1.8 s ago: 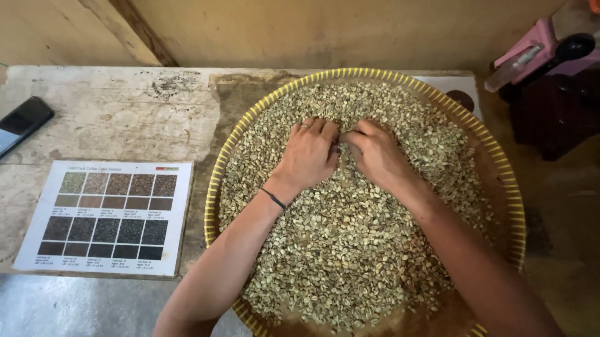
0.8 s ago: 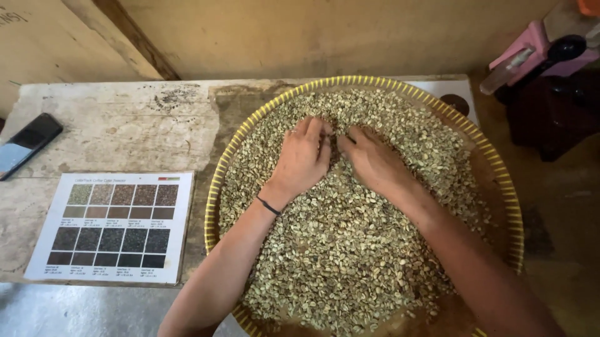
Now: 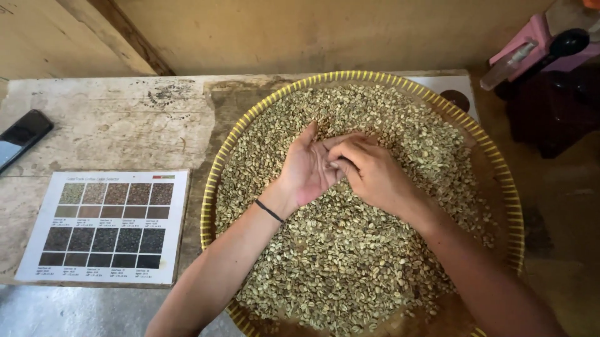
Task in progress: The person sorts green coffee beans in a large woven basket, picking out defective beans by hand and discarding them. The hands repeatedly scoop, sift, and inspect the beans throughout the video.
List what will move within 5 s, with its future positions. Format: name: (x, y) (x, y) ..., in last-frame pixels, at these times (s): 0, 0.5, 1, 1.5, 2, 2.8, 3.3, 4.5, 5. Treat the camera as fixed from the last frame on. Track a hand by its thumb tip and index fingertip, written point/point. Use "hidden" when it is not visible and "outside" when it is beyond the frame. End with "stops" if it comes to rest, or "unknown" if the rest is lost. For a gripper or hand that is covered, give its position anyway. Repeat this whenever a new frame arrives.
small bunch of defective coffee beans: hidden (299, 150) (314, 155) (315, 157) (315, 156) (303, 152) hidden hidden hidden
left hand: (309, 122)/(361, 134) (277, 119)/(317, 113) (289, 118)/(337, 118) (294, 125)/(338, 123) (294, 121)/(338, 121) (281, 126)/(298, 130) (246, 110)/(254, 134) (278, 115)/(288, 132) (305, 123)/(316, 137)
right hand: (337, 163)/(334, 161) (351, 165)/(347, 161) (349, 154)/(348, 147) (356, 171)/(352, 167) (355, 161)/(351, 163) (372, 134)/(356, 125) (306, 173)/(301, 136) (342, 135)/(333, 131) (338, 126)/(336, 125)

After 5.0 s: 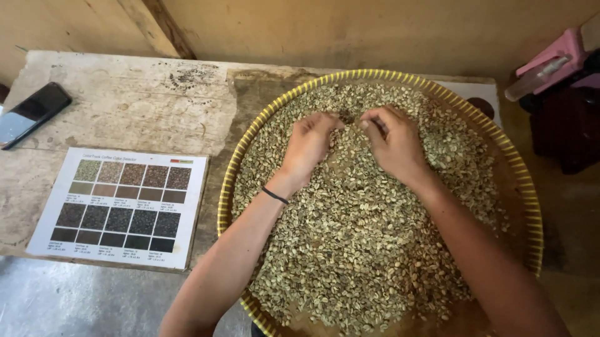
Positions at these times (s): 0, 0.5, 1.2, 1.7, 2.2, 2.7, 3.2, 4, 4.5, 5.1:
single green coffee bean: hidden (362, 132) (366, 140) (368, 138) (369, 138) (368, 138) (365, 139) (373, 143) (368, 145) (367, 147)
left hand: (335, 117)/(343, 132) (364, 130)/(366, 140) (365, 139)/(366, 148) (365, 136)/(365, 153) (368, 137)/(366, 151) (364, 143)/(365, 153) (363, 147)/(370, 150) (368, 149)/(372, 147) (367, 150)/(367, 154) (371, 146)/(370, 150)
right hand: (365, 124)/(362, 122) (367, 132)/(363, 130) (369, 140)/(368, 141) (372, 138)/(369, 144) (375, 141)/(369, 147) (374, 141)/(369, 145) (371, 139)/(368, 135) (377, 140)/(379, 133) (376, 144)/(368, 141) (371, 148)/(370, 147)

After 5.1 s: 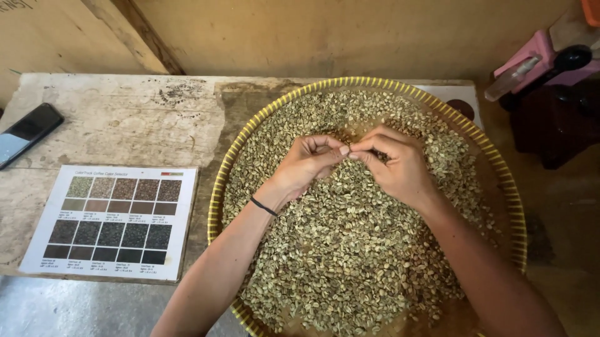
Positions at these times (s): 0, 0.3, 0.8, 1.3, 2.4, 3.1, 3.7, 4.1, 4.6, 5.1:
left hand: (351, 150)/(351, 154) (349, 150)/(351, 152) (345, 149)/(347, 151) (336, 142)/(341, 140) (301, 130)/(355, 135) (310, 131)/(357, 137) (321, 131)/(366, 141) (320, 134)/(360, 141) (321, 128)/(359, 132) (404, 208)/(418, 191)
right hand: (353, 152)/(352, 151) (356, 146)/(353, 147) (359, 148)/(354, 147) (380, 128)/(377, 126) (323, 177)/(311, 163) (339, 174)/(327, 171) (346, 177)/(329, 179) (344, 181)/(330, 181) (351, 164)/(341, 164) (472, 193)/(470, 186)

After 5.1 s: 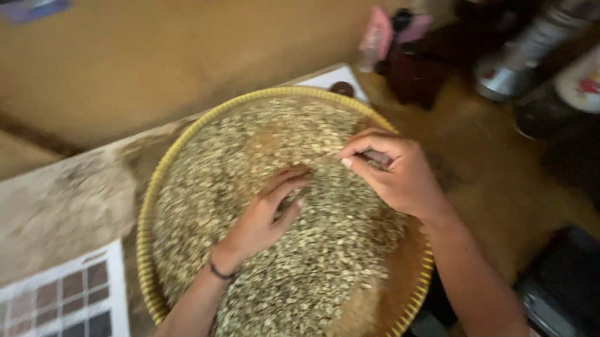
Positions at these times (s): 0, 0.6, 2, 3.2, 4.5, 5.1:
left hand: (307, 196)/(315, 176) (307, 203)/(318, 184) (225, 164)/(222, 158) (225, 160)/(223, 152) (222, 163)/(220, 157) (187, 151)/(216, 135)
right hand: (347, 162)/(342, 157) (473, 147)/(458, 135) (256, 134)/(248, 128) (257, 128)/(254, 124) (239, 155)/(236, 153) (205, 164)/(197, 167)

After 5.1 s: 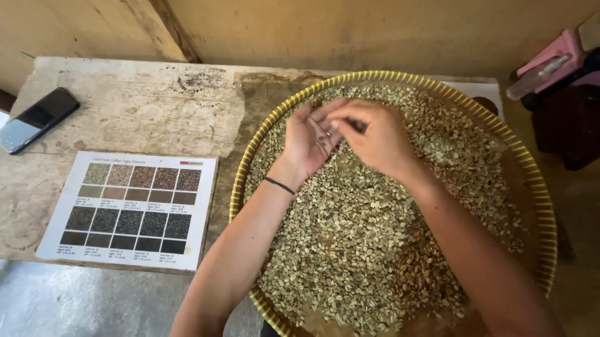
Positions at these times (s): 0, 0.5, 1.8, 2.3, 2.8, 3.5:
small bunch of defective coffee beans: (322, 139) (308, 133) (320, 135) (312, 131) (321, 138) (317, 132)
left hand: (307, 106)/(342, 102) (290, 100)/(322, 90) (303, 103)/(338, 94) (293, 105)/(325, 89) (305, 109)/(340, 100) (300, 105)/(334, 94)
right hand: (337, 127)/(328, 127) (340, 153)/(339, 150) (344, 121)/(340, 118) (343, 148)/(344, 146) (337, 128)/(332, 122) (352, 142)/(350, 139)

